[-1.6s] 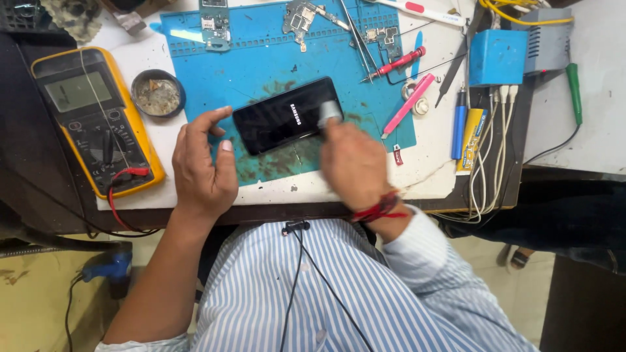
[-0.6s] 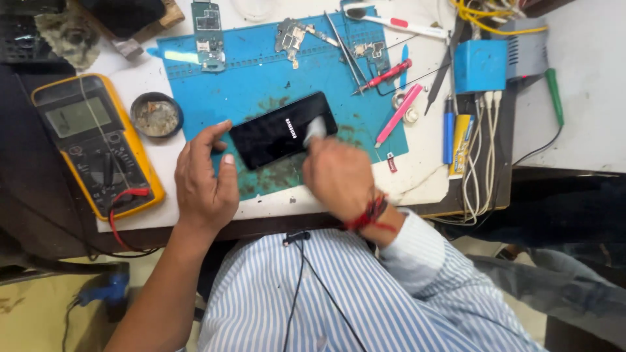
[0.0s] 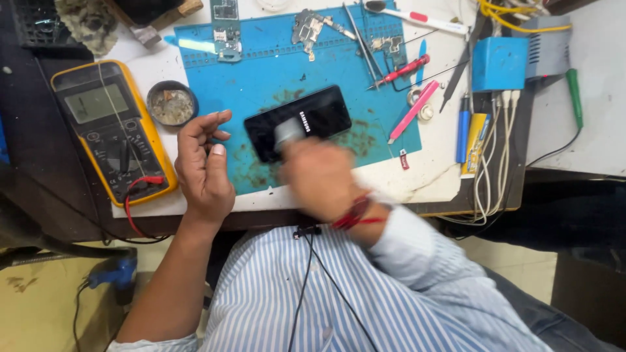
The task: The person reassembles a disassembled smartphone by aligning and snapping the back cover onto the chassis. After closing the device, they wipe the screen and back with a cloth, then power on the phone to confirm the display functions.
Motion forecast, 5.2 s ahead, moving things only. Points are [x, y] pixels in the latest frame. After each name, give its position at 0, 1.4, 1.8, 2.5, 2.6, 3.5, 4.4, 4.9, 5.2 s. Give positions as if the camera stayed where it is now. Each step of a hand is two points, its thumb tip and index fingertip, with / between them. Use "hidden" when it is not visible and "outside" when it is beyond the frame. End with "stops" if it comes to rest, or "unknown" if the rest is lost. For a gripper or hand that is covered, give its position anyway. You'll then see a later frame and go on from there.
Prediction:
light blue cleaning cloth: [288, 134] [261, 126] [255, 124] [341, 94] [344, 98] [298, 150] [307, 142] [269, 151] [262, 149]
left hand: [218, 146]/[215, 117] [213, 152]/[210, 123] [232, 154]/[219, 119] [279, 163]/[238, 106] [278, 162]/[238, 105] [264, 149]/[236, 101] [243, 139]/[227, 100] [239, 137]/[227, 99] [231, 140]/[223, 104]
right hand: [289, 159]/[299, 148] [280, 152]/[287, 144] [262, 156]/[264, 133] [337, 120]/[341, 104] [337, 125]/[343, 112] [292, 181]/[297, 157] [296, 176]/[296, 162] [287, 181]/[283, 168] [269, 178]/[271, 164]

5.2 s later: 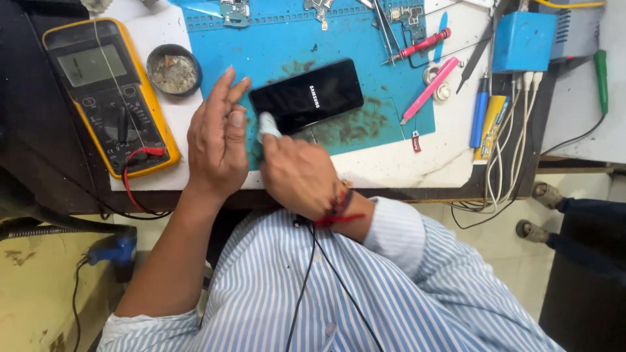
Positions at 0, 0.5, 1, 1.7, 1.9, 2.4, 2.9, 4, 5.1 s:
light blue cleaning cloth: [267, 126] [263, 112] [256, 103] [268, 143] [266, 118] [305, 78] [295, 81] [285, 108] [366, 96]
left hand: [236, 114]/[228, 75] [198, 106]/[202, 75] [196, 106]/[202, 77] [181, 118]/[201, 80] [194, 119]/[201, 85] [280, 147]/[244, 76] [281, 141]/[223, 70] [281, 148]/[215, 66] [286, 145]/[233, 67]
right hand: [274, 157]/[276, 142] [261, 144]/[266, 133] [258, 145]/[264, 137] [282, 176]/[280, 159] [272, 149]/[270, 124] [307, 107]/[310, 86] [300, 106]/[300, 93] [293, 133]/[286, 120] [358, 118]/[364, 107]

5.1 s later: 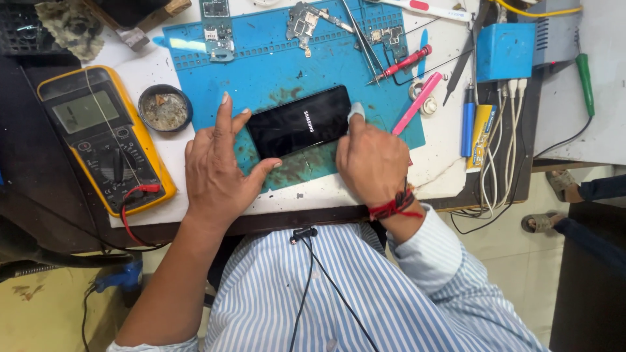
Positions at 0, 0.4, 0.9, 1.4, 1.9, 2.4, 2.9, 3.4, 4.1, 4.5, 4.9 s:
light blue cleaning cloth: [356, 112] [354, 131] [323, 142] [334, 153] [344, 163] [346, 165] [332, 119] [330, 103] [333, 119] [351, 174] [351, 162]
left hand: [281, 166]/[222, 98] [279, 166]/[225, 97] [278, 166]/[225, 99] [252, 147]/[221, 96] [283, 161]/[246, 107] [301, 197]/[275, 110] [300, 180]/[288, 63] [302, 180]/[290, 62] [300, 181]/[290, 62] [291, 190]/[288, 66] [289, 197]/[280, 72]
right hand: [350, 134]/[355, 123] [338, 156]/[351, 135] [313, 170]/[321, 152] [261, 205]/[258, 188] [352, 168]/[341, 144] [339, 179]/[343, 172] [307, 144]/[326, 136] [299, 141]/[325, 120] [307, 159]/[330, 133] [329, 195]/[347, 170] [329, 185]/[356, 150]

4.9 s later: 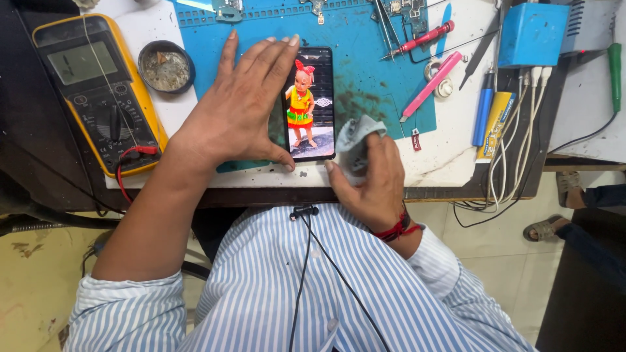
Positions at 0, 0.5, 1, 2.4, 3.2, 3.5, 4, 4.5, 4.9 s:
black Samsung smartphone: [309, 104] [305, 106] [301, 107] [297, 99] stops
light blue cleaning cloth: [357, 143] [382, 144] [375, 149] [297, 198] [307, 212] [309, 202] [309, 141] [304, 140] [335, 165]
left hand: [290, 174]/[290, 40] [301, 181]/[276, 60] [267, 125]/[244, 52] [273, 186]/[277, 192] [300, 203]/[280, 203] [299, 177]/[286, 165] [251, 137]/[309, 128] [276, 123]/[283, 122] [305, 158]/[316, 158]
right hand: [332, 165]/[363, 131] [368, 140]/[383, 149] [353, 144]/[373, 150] [316, 214]/[311, 203] [295, 229]/[293, 215] [313, 220]/[294, 206] [365, 145]/[324, 126] [347, 161]/[325, 150] [361, 163]/[345, 149]

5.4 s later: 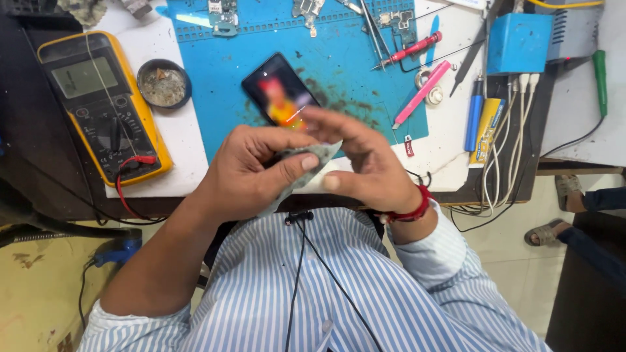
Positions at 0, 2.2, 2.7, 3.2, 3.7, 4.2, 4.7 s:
light blue cleaning cloth: [305, 168] hidden [377, 8] [353, 137] [307, 153] [305, 170] [347, 120]
right hand: [326, 179]/[311, 129] [406, 12]/[398, 7] [382, 14]/[362, 8] [353, 153]/[349, 143] [322, 175]/[319, 154] [325, 183]/[319, 168] [345, 148]/[342, 131]

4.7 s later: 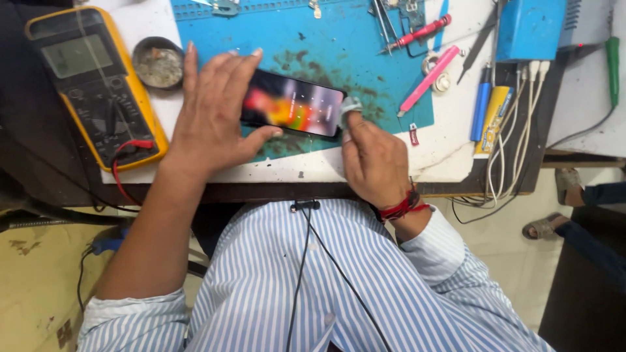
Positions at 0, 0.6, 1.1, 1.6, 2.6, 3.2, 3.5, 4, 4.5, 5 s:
black Samsung smartphone: [288, 102] [297, 114] [298, 115] [296, 118] [298, 115] [301, 108] stops
light blue cleaning cloth: [350, 108] [313, 81] [311, 86] [340, 75] [374, 73] [241, 119] [249, 105] [268, 148] [358, 107] [257, 94]
left hand: [281, 136]/[255, 50] [289, 151]/[242, 91] [290, 152]/[245, 97] [289, 154]/[246, 98] [290, 155]/[246, 100] [247, 130]/[210, 88] [260, 137]/[208, 88] [285, 190]/[222, 104] [282, 169]/[227, 94] [270, 145]/[209, 91]
right hand: [348, 136]/[345, 118] [315, 109]/[314, 82] [320, 114]/[321, 86] [322, 108]/[320, 77] [365, 101]/[363, 74] [247, 151]/[238, 133] [256, 141]/[247, 107] [273, 183]/[269, 148] [359, 141]/[356, 109] [260, 131]/[251, 101]

